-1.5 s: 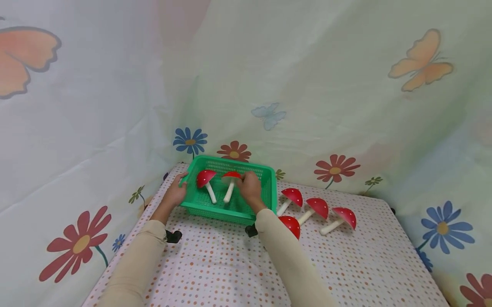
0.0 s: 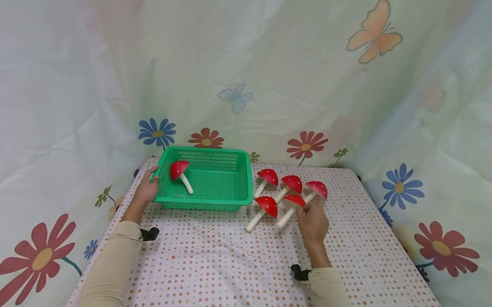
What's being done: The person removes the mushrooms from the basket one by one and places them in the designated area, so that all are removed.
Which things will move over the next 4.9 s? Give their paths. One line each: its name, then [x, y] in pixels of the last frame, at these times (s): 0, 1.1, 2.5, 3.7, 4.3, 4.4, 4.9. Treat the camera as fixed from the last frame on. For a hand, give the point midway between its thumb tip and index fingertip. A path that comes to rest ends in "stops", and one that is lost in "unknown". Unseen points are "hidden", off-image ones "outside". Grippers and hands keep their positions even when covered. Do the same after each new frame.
red-capped toy mushroom with white stem: [181, 174] [181, 174] [181, 174] [184, 176] [186, 166] [191, 162] [246, 147]
right hand: [314, 210] [321, 215] [201, 166] [199, 168] [208, 161] [212, 157] [270, 146]

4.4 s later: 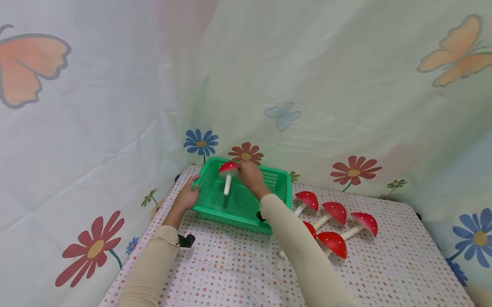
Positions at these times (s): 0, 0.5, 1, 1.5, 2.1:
red-capped toy mushroom with white stem: [228, 174] [286, 165] [364, 201] [374, 248] [364, 256]
right hand: [249, 170] [313, 167] [398, 212] [408, 262] [394, 270]

